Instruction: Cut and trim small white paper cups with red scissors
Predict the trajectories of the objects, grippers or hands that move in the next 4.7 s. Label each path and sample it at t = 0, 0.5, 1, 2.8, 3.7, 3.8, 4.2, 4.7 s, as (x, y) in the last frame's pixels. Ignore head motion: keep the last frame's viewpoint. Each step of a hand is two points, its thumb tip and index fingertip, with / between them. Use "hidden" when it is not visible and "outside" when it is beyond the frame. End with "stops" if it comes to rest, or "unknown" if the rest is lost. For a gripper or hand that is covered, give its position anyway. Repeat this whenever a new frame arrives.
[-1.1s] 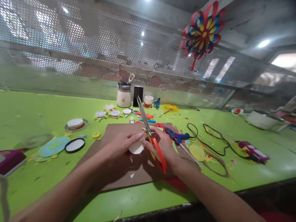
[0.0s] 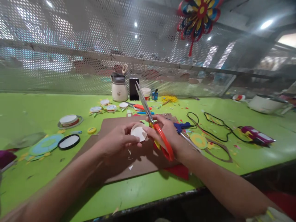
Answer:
small white paper cup base: (139, 133) (140, 130) (142, 125) (110, 111) (115, 112) stops
large scissors with red and yellow handles: (153, 123) (153, 120) (158, 116) hidden (153, 143) stops
left hand: (144, 142)/(148, 128) (138, 127)/(145, 126) (138, 122)/(146, 119) (104, 106)/(116, 101) (106, 111)/(114, 101) stops
right hand: (141, 131)/(145, 121) (144, 126)/(148, 124) (148, 120)/(150, 120) unknown

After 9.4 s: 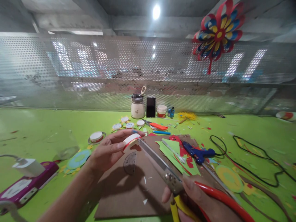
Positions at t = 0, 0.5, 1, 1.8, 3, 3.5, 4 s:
small white paper cup base: (132, 142) (132, 143) (132, 143) (129, 140) (128, 135) (130, 136) (135, 137)
large scissors with red and yellow handles: hidden (172, 181) (172, 180) (184, 167) (175, 168) (174, 172) (173, 175)
left hand: (127, 144)/(137, 133) (126, 144)/(138, 134) (126, 145)/(138, 135) (127, 131)/(136, 132) (125, 128)/(134, 127) (123, 130)/(134, 126) (134, 139)/(135, 125)

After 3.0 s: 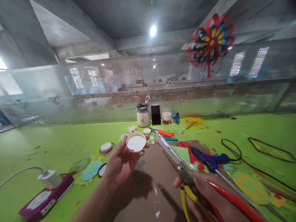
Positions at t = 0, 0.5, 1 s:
small white paper cup base: (136, 142) (138, 144) (142, 143)
large scissors with red and yellow handles: (184, 173) (184, 177) (184, 181)
left hand: (133, 136)/(141, 135) (131, 138)/(141, 133) (142, 146)/(142, 133)

